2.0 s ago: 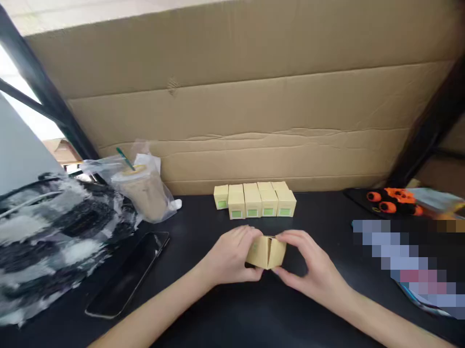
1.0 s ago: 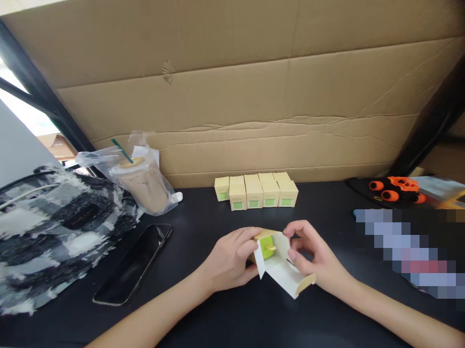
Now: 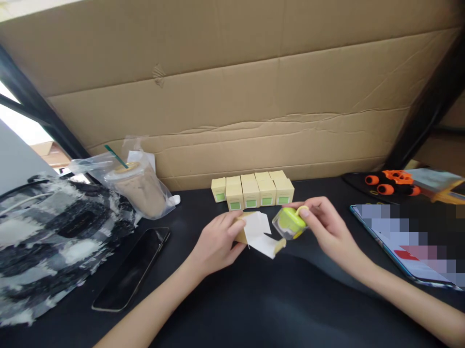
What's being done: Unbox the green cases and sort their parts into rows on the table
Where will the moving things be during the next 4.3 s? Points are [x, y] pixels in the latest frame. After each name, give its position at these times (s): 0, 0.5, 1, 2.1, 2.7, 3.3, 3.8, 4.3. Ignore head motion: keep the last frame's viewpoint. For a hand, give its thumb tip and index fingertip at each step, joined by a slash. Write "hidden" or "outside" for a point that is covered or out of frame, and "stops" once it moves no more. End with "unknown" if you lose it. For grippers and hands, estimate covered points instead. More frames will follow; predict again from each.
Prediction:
yellow cardboard box: [251, 230] [239, 219] [254, 234] [248, 229] [246, 246] [217, 214] [193, 219] [188, 216]
green case lid: [291, 220] [279, 234] hidden [279, 231] [279, 231] [277, 233] stops
clear plastic case base: [285, 229] [279, 244] hidden hidden hidden [275, 247] stops
yellow loop strap: [300, 211] [281, 227] hidden [279, 228] [279, 228] [279, 226] [280, 226] [278, 229]
left hand: [242, 240]/[247, 226] [239, 215]/[230, 207] [250, 228]/[242, 231] [242, 221]/[252, 220] [257, 238]/[257, 227] [216, 209]/[202, 197] [192, 204]/[188, 200] [266, 255]/[256, 213]
right hand: [302, 210]/[302, 213] [285, 229]/[281, 225] [280, 252]/[267, 247] [281, 260]/[274, 257] [279, 268]/[265, 265] [287, 251]/[275, 244] [283, 247]/[274, 221] [277, 249]/[272, 230]

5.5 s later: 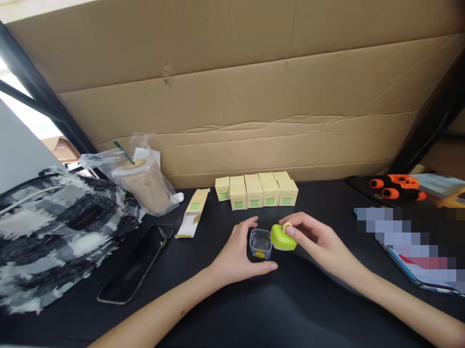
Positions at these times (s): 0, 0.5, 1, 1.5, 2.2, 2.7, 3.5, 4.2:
green case lid: [283, 237] [287, 230] [270, 245] [271, 248] [272, 249] [270, 252] [280, 247] [306, 207]
clear plastic case base: [260, 245] [239, 224] stops
pale pink rounded insert: [280, 247] [282, 239] [260, 252] [271, 261] [267, 257] [267, 262] [262, 259] [279, 230]
yellow loop strap: [287, 226] [293, 219] [277, 234] [273, 232] [273, 234] [273, 236] hidden hidden
left hand: [273, 267]/[259, 221] [251, 230]/[237, 207] [260, 230]/[270, 241] [272, 245]/[265, 243] [282, 262]/[267, 249] [277, 262]/[265, 250] [274, 271]/[262, 249] [293, 240]/[281, 233]
right hand: [287, 229]/[284, 230] [294, 221]/[289, 224] [283, 240]/[274, 226] [283, 262]/[271, 243] [284, 269]/[265, 237] [276, 269]/[257, 245] [282, 268]/[276, 236] [302, 216]/[305, 201]

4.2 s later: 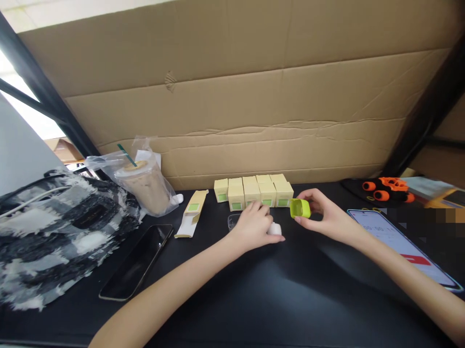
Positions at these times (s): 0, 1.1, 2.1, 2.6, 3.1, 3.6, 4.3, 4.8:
green case lid: [300, 208] [271, 243] [264, 244] [266, 252] [279, 243] [306, 203] stops
pale pink rounded insert: [275, 229] [274, 219] stops
yellow loop strap: hidden [278, 236] [273, 243] [269, 244] [266, 245] [272, 250] [275, 248] [328, 231]
left hand: [288, 239]/[277, 232] [273, 240]/[270, 240] [273, 249]/[269, 245] [277, 257]/[274, 253] [270, 251]/[264, 251] [273, 250]/[267, 251] [276, 252]/[268, 256] [270, 255]/[269, 258]
right hand: [296, 217]/[300, 202] [276, 262]/[267, 233] [273, 245]/[274, 246] [274, 253]/[275, 254] [285, 254]/[275, 228] [306, 208]/[310, 200] [275, 261]/[265, 239] [323, 234]/[333, 233]

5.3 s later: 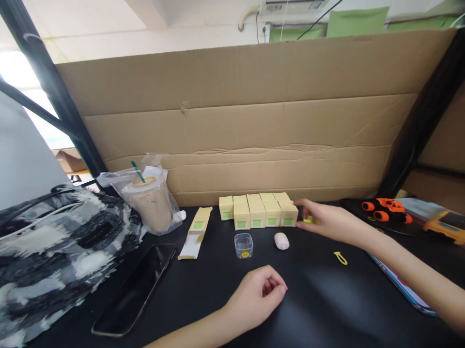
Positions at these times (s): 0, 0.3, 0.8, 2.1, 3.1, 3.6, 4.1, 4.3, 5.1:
yellow cardboard box: [226, 208] [226, 208] [235, 199] [282, 272] [285, 274] [270, 261] [254, 236] [257, 236] [273, 252]
green case lid with insert and loop: hidden hidden hidden hidden hidden [310, 248] [293, 262] [296, 259] [299, 258]
clear plastic case base: hidden hidden hidden hidden hidden [304, 262] [291, 274] [294, 270] hidden
left hand: [285, 289]/[286, 294] [285, 293]/[285, 296] [276, 275]/[279, 277] [267, 283]/[283, 256] [274, 284]/[280, 279] [260, 274]/[266, 246] [250, 232]/[242, 226] [255, 236]/[248, 229] [271, 253]/[262, 248]
right hand: [298, 222]/[294, 207] [228, 201]/[228, 193] [234, 208]/[232, 188] [315, 283]/[312, 300] [296, 273]/[287, 269] [317, 233]/[313, 234] [298, 256]/[292, 252] [297, 272]/[289, 246] [311, 278]/[294, 285]

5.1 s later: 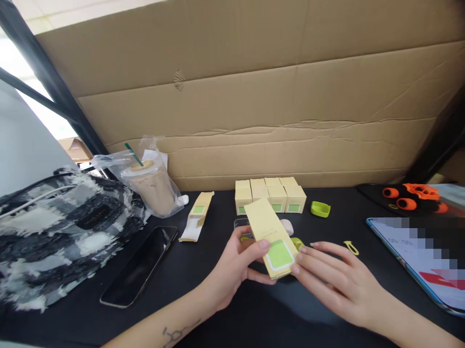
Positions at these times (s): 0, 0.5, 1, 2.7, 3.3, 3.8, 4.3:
yellow cardboard box: [272, 240] [267, 241] [275, 248] [194, 184] [208, 212] [207, 204] [199, 192]
left hand: [269, 242]/[261, 235] [259, 228]/[272, 231] [267, 236]/[279, 235] [195, 181]/[190, 175] [209, 208]/[207, 204] [210, 209]/[204, 208] [203, 195]/[194, 189]
right hand: [313, 271]/[293, 276] [313, 300]/[303, 307] [317, 283]/[305, 291] [319, 323]/[299, 323] [349, 342]/[305, 323] [307, 257]/[292, 248] [300, 265]/[287, 242]

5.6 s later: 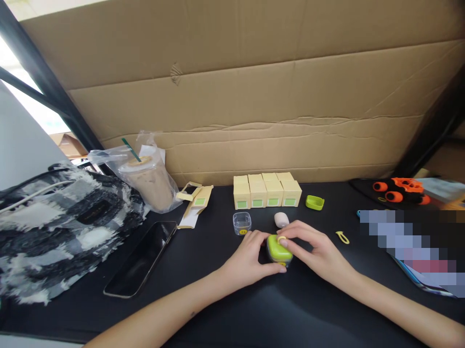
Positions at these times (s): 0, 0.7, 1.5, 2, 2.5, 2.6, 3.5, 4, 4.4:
clear plastic case base: [242, 223] [242, 223] [242, 223] [242, 217] [228, 211] stops
green case lid with insert and loop: [279, 248] [290, 248] [314, 226] [310, 227] [305, 230] [302, 232] [274, 256] [275, 258] [276, 259]
clear plastic case base: [279, 261] [273, 263] [247, 242] [242, 239] [226, 228] stops
left hand: [288, 274]/[277, 247] [299, 290]/[278, 236] [253, 244]/[242, 245] [241, 228]/[243, 222] [229, 212]/[229, 205] [243, 208]/[241, 203] [290, 272]/[278, 237] [295, 278]/[285, 243] [292, 282]/[287, 250]
right hand: [284, 241]/[280, 242] [301, 235]/[295, 239] [325, 216]/[317, 214] [322, 217]/[315, 219] [315, 218]/[306, 221] [313, 222]/[305, 225] [288, 272]/[267, 248] [299, 278]/[267, 254] [297, 274]/[268, 253]

